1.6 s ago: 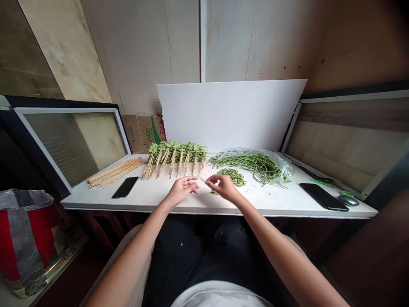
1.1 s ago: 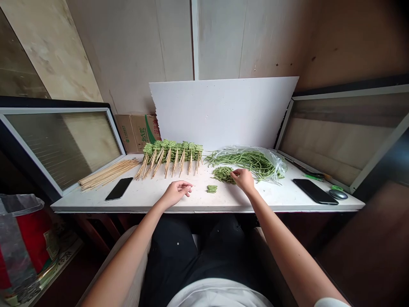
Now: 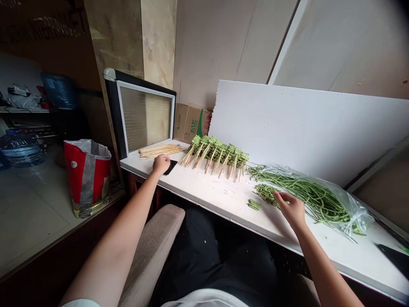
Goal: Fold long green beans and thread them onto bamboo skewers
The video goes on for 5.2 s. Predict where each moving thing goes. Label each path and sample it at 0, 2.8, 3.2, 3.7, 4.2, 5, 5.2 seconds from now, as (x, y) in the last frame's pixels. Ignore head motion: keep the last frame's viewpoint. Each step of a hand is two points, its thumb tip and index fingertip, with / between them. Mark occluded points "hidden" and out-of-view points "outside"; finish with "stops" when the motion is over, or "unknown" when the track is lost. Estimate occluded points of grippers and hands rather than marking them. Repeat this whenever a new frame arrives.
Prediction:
bamboo skewer: hidden (173, 134) (223, 176) (230, 194) (239, 198) (237, 206) (238, 207)
short green bean piece: hidden hidden (284, 183) (297, 187) (269, 187) (265, 190) (265, 190)
left hand: (169, 161)/(170, 159) (172, 156)/(170, 156) (222, 184)/(222, 185) (222, 208)/(218, 210) (223, 215)/(221, 215) stops
right hand: (273, 191)/(273, 195) (273, 186)/(269, 181) (289, 182)/(284, 180) (300, 180)/(297, 185) (278, 188)/(271, 189) (273, 189)/(266, 189) (273, 189)/(266, 188)

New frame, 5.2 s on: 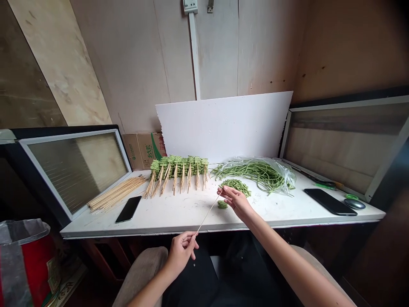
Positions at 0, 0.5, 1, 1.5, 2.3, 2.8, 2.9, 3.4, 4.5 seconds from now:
bamboo skewer: (207, 215) (214, 202) stops
short green bean piece: (220, 190) (232, 180) (231, 181) (237, 181) (233, 180) (235, 180) (234, 180) (234, 180) (218, 192)
left hand: (196, 234)/(198, 235) (209, 212)/(209, 218) (203, 209)/(203, 209) (204, 209)/(205, 209) (203, 209)/(205, 210) (203, 210)/(206, 212) (203, 210)/(206, 212) (204, 211)/(206, 216) (206, 208)/(209, 213)
right hand: (225, 187)/(222, 187) (236, 178)/(235, 176) (235, 178)/(233, 179) (239, 178)/(238, 178) (237, 178)/(234, 178) (238, 177)/(236, 178) (238, 177)/(236, 177) (239, 177)/(236, 178) (221, 191)/(218, 194)

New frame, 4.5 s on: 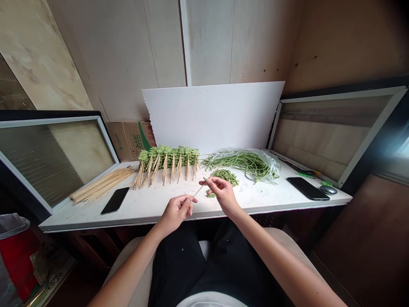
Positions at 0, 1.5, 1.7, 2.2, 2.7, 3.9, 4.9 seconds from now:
short green bean piece: (205, 181) (199, 186) (201, 189) stops
short green bean piece: hidden (217, 178) (220, 174) (221, 173) (218, 175) (200, 186) (202, 188)
right hand: (208, 180)/(206, 183) (216, 180)/(216, 178) (222, 173)/(220, 174) (224, 172)/(220, 173) (222, 174)/(218, 175) (209, 192)/(210, 191) (223, 173)/(221, 174)

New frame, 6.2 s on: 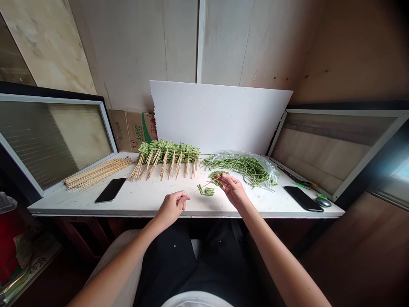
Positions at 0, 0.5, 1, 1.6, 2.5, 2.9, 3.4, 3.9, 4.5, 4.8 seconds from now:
short green bean piece: (221, 175) (221, 175) (220, 176) (221, 176) (218, 177) (216, 178) (220, 174) (218, 175) (208, 183) (202, 187)
left hand: (188, 196)/(190, 201) (187, 195)/(189, 200) (186, 195)/(189, 200) (184, 196)/(187, 202) (178, 191)/(181, 196) (175, 197)/(182, 199) (183, 195)/(186, 198) stops
right hand: (223, 175)/(220, 175) (223, 176)/(222, 174) (222, 177)/(221, 176) (221, 178)/(219, 176) (217, 178)/(216, 177) (215, 180)/(214, 178) (221, 176)/(220, 173) (219, 176)/(218, 176) (208, 183)/(209, 185) (202, 188)/(204, 190)

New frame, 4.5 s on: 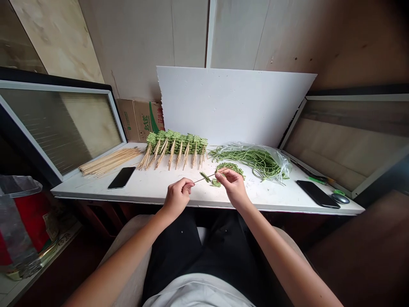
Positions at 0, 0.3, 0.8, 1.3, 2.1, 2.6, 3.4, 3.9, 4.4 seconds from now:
short green bean piece: (217, 174) (210, 178) (208, 177) (205, 174) (205, 174) (204, 174) (206, 174) (208, 176) (207, 178)
short green bean piece: hidden hidden hidden hidden hidden (224, 183) (226, 171) (229, 166) (225, 171)
right hand: (217, 173)/(218, 176) (211, 179)/(212, 180) (209, 181)/(210, 179) (215, 179)/(214, 178) (220, 183)/(217, 182) (227, 185)/(225, 184) (226, 172)/(225, 172) (232, 166)/(227, 167) (230, 169)/(227, 169)

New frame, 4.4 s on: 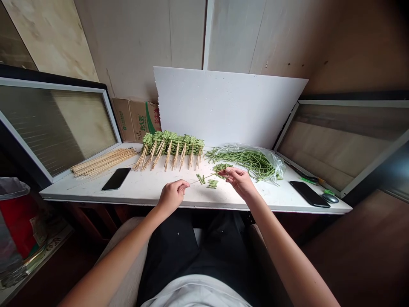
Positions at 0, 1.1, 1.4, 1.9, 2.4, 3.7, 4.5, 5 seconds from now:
short green bean piece: (222, 172) (217, 173) (220, 169) (225, 163) (224, 166) (202, 172) (200, 173) (202, 177)
right hand: (226, 169)/(224, 170) (222, 171)/(220, 172) (224, 170)/(221, 170) (226, 168)/(225, 164) (224, 168)/(224, 169) (219, 181)/(214, 176) (217, 172)/(216, 173) (223, 167)/(219, 168)

